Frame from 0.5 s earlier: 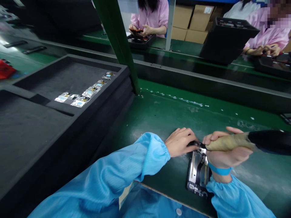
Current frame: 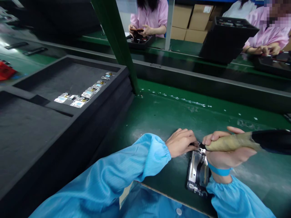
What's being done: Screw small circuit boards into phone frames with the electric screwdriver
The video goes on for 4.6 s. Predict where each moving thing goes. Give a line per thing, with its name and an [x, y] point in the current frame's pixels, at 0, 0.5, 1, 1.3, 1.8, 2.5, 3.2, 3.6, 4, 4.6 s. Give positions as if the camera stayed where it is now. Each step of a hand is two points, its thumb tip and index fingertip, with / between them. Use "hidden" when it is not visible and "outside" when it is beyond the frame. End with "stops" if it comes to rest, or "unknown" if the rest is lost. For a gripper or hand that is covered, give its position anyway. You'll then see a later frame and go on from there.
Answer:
electric screwdriver with tape-wrapped grip: [246, 141] [245, 141] [239, 140] [236, 138] [230, 138] [274, 141] [254, 145] [236, 143] [230, 147] [288, 145]
left hand: [198, 150]/[196, 146] [198, 151]/[195, 146] [198, 154]/[199, 141] [198, 154]/[199, 141] [196, 152]/[198, 142] [193, 145]/[197, 139] [189, 140]/[198, 139] [189, 141]/[198, 139] [189, 141]/[198, 140] [200, 198]/[204, 182]
right hand: [256, 152]/[228, 129] [255, 153]/[226, 130] [244, 148]/[223, 130] [240, 147]/[221, 129] [233, 148]/[215, 131] [284, 148]/[254, 134] [267, 158]/[237, 135] [240, 154]/[220, 135] [231, 156]/[215, 139] outside/[262, 136]

